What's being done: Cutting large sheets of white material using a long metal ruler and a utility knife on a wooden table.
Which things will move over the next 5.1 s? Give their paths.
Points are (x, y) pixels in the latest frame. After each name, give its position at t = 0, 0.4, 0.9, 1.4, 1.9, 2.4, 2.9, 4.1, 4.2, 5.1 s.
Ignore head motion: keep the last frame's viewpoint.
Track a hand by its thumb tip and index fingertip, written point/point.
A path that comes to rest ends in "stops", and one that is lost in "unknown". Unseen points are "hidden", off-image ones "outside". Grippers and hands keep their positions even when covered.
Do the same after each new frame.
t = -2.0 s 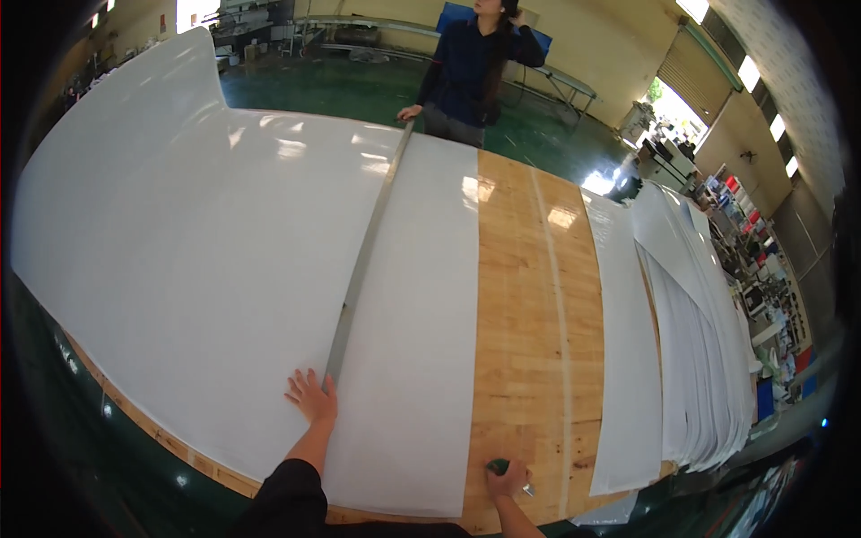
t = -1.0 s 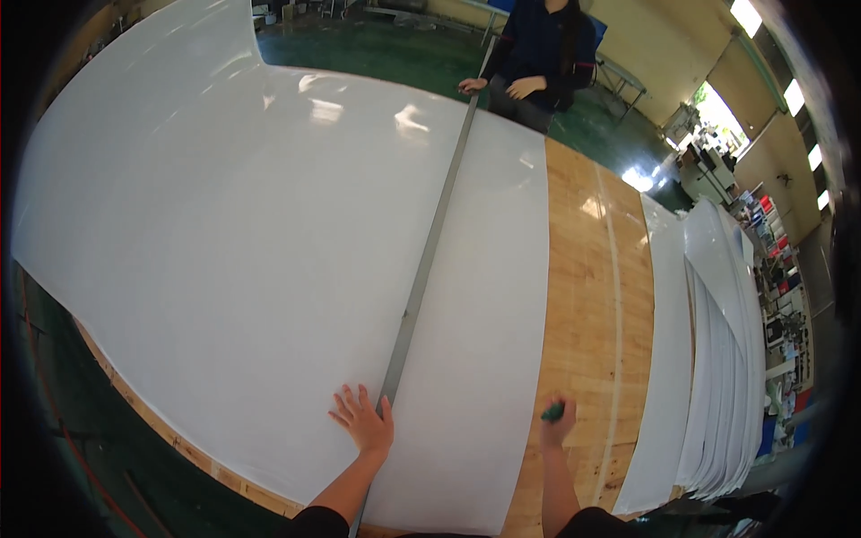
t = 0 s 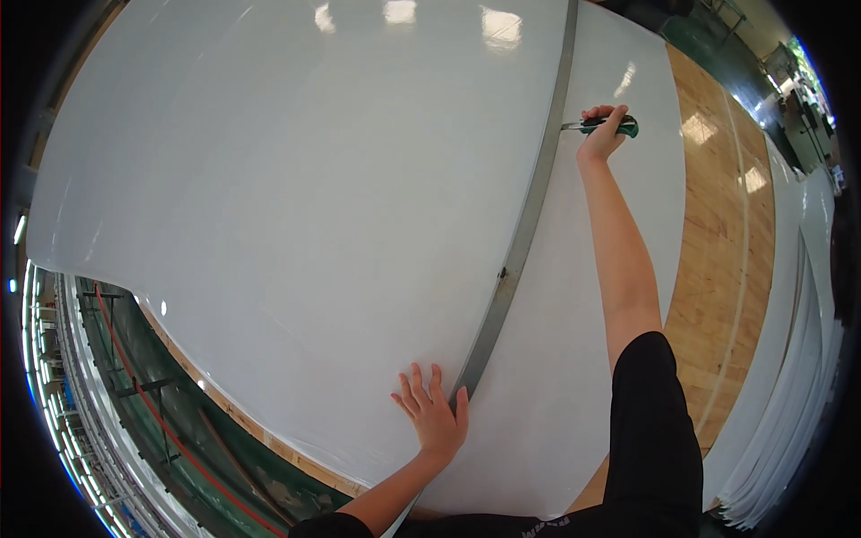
green utility knife: (604, 126) (597, 131) (583, 202) (548, 325) (495, 440) (451, 517) outside (606, 454) (606, 453) (605, 465)
long metal ruler: (515, 256) (518, 253) (514, 255) (504, 279) (497, 297) (495, 303) (494, 295) (530, 222) (531, 218) (517, 228)
left hand: (462, 392)/(434, 369) (462, 392)/(434, 368) (464, 383)/(453, 355) (460, 372)/(447, 347) (422, 377)/(421, 360) (409, 374)/(418, 360) (412, 366)/(419, 356) (445, 355)/(432, 350) (443, 355)/(430, 350) (444, 357)/(414, 339)
right hand: (626, 105)/(605, 114) (602, 103)/(588, 129) (592, 173)/(574, 198) (561, 298)/(537, 314) (507, 426)/(489, 425) (451, 511)/(439, 505) (430, 530)/(422, 532) (595, 451)/(615, 451) (595, 452)/(615, 452) (598, 459)/(620, 450)

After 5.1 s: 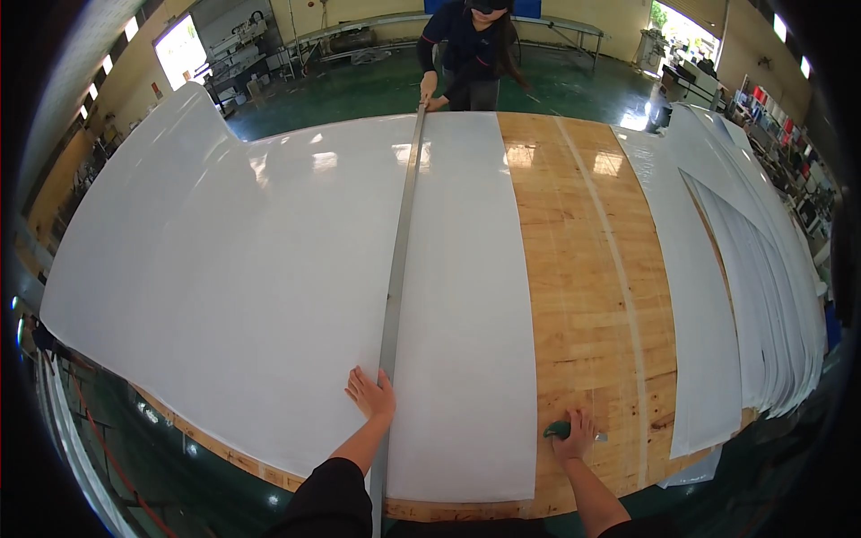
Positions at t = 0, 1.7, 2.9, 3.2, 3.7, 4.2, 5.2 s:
green utility knife: (565, 430) (496, 286) (435, 209) (431, 233) (430, 287) (423, 363) (413, 530)
long metal ruler: (397, 276) (379, 279) (361, 268) (355, 272) (341, 288) (344, 328) (384, 339)
left hand: (379, 372)/(356, 367) (387, 383)/(366, 375) (392, 390)/(369, 378) (391, 387)/(369, 376) (391, 380)/(373, 366) (377, 374)/(367, 361) (359, 371)/(353, 365)
right hand: (557, 429)/(570, 411) (509, 267)/(493, 275) (436, 189)/(432, 205) (427, 214)/(425, 232) (429, 269)/(425, 285) (421, 344)/(416, 359) (397, 515)/(401, 519)

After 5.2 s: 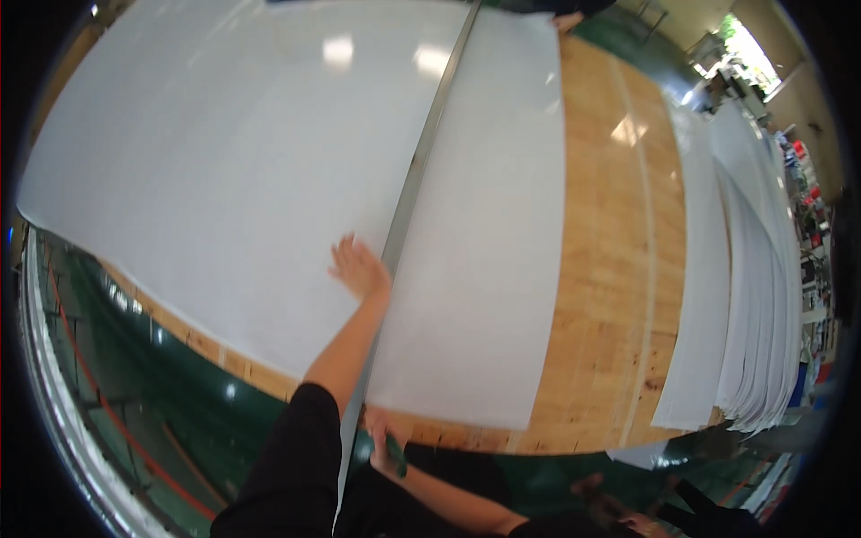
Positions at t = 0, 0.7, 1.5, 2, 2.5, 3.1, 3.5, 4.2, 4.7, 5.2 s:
green utility knife: (391, 451) (443, 415) (438, 394) (445, 402) (448, 408) (378, 338) (370, 340) (367, 342) (358, 345) (357, 322)
long metal ruler: (408, 199) (418, 164) (378, 227) (357, 279) (347, 359) stops
glossy white sheet strip: (484, 215) (500, 183) (473, 232) (472, 264) (481, 261) (486, 246) (476, 251) (475, 245) (479, 258) (483, 251)
left hand: (358, 242)/(350, 235) (388, 301)/(368, 284) (348, 378)/(326, 352) (370, 408)/(363, 406) (401, 382)/(410, 380) (398, 378)/(405, 371) (397, 380)/(404, 373) (406, 375)/(406, 371) (405, 375)/(406, 370) (392, 373)/(406, 371)
right hand: (376, 430)/(377, 435) (441, 415)/(431, 388) (438, 395)/(439, 390) (438, 406)/(446, 396) (451, 409)/(446, 400) (371, 328)/(371, 323) (362, 336)/(365, 330) (350, 348)/(360, 346) (344, 356)/(353, 353) (341, 322)/(352, 322)

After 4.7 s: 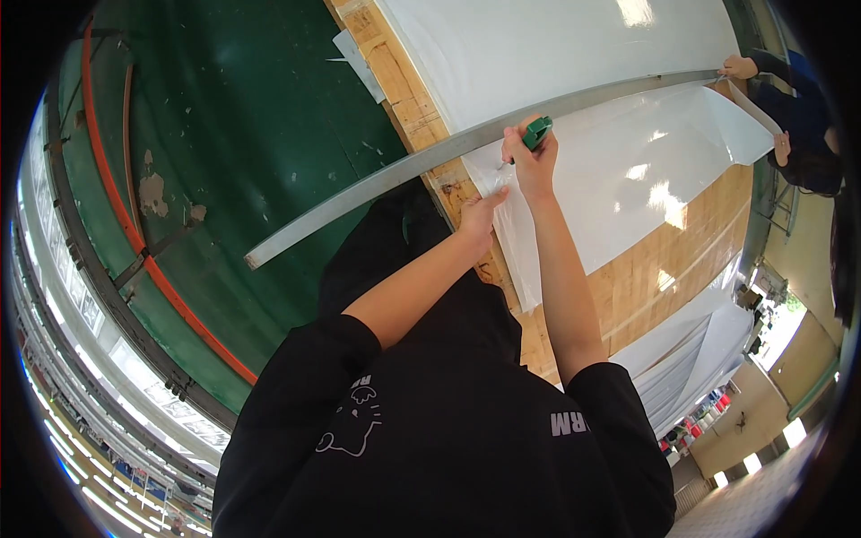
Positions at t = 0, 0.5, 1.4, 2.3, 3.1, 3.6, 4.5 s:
green utility knife: (533, 137) (548, 122) (525, 130) (479, 161) (481, 108) (509, 130) (553, 170)
glossy white sheet strip: (608, 175) (614, 176) (611, 175) (622, 173) (623, 175) (621, 182) (627, 177)
left hand: (505, 188)/(504, 184) (511, 179)/(507, 186) (509, 186)/(513, 186) (475, 180)/(483, 181) (494, 162)/(496, 169) (545, 206)/(543, 211) (504, 186)/(499, 188)
right hand: (507, 130)/(518, 137) (534, 106)/(541, 116) (504, 122)/(514, 128) (466, 165)/(478, 159) (461, 119)/(477, 116) (466, 140)/(481, 127) (539, 158)/(547, 174)

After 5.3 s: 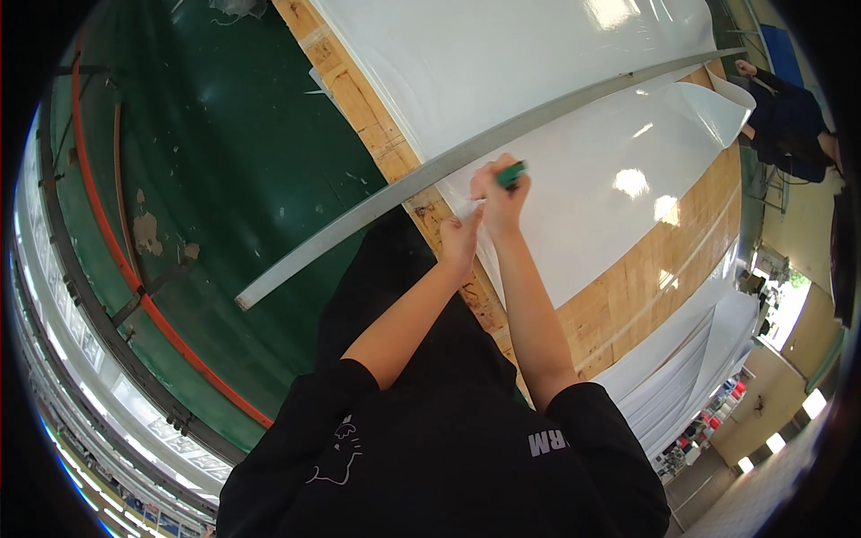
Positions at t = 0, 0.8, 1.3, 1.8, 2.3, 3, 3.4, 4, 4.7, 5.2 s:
green utility knife: (507, 176) (520, 189) (517, 196) (588, 211) (534, 200) (464, 247) (440, 238) (482, 203) (486, 199) (534, 169)
glossy white sheet strip: (592, 182) (587, 190) (584, 180) (589, 162) (617, 176) (589, 189) (587, 190) (584, 195) (587, 194) (610, 190)
left hand: (481, 206)/(481, 213) (483, 209)/(486, 209) (478, 219)/(484, 228) (483, 218)/(475, 220) (474, 231)/(457, 234) (461, 249)/(457, 241) (458, 250)/(467, 239) (446, 246)/(447, 241) (449, 247)/(448, 242) (466, 255)/(450, 256)
right hand: (478, 175)/(493, 184) (508, 178)/(513, 190) (505, 186)/(506, 197) (627, 221)/(618, 195) (535, 205)/(540, 187) (452, 248)/(461, 238) (429, 253)/(428, 243) (466, 211)/(469, 195) (469, 211)/(477, 196) (525, 183)/(528, 168)

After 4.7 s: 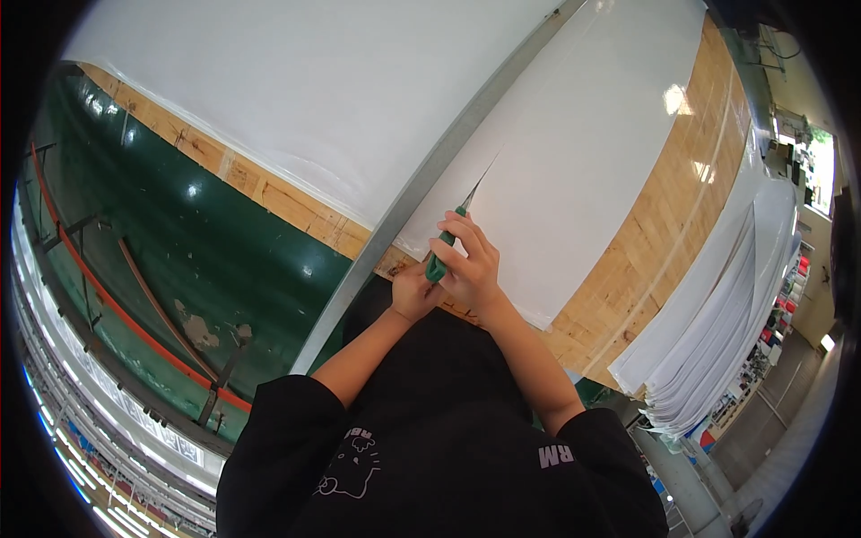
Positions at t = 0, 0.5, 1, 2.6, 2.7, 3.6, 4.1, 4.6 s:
green utility knife: (449, 237) (489, 180) (507, 151) (539, 100) (550, 84) (558, 50) (567, 52) (578, 34)
glossy white sheet strip: (565, 168) (587, 156) (603, 139) (622, 126) (627, 125) (625, 120) (627, 113) (628, 110)
left hand: (444, 277)/(441, 274) (458, 285)/(445, 291) (470, 293)/(448, 299) (528, 226)/(507, 234) (538, 230)/(514, 237) (535, 241)/(512, 246) (542, 245)/(521, 250) (536, 250)/(516, 255)
right hand: (439, 252)/(436, 242) (488, 195)/(480, 186) (503, 164)/(497, 153) (535, 112)/(535, 94) (550, 94)/(549, 75) (555, 64)/(555, 42) (563, 63)/(566, 45) (572, 44)/(574, 26)

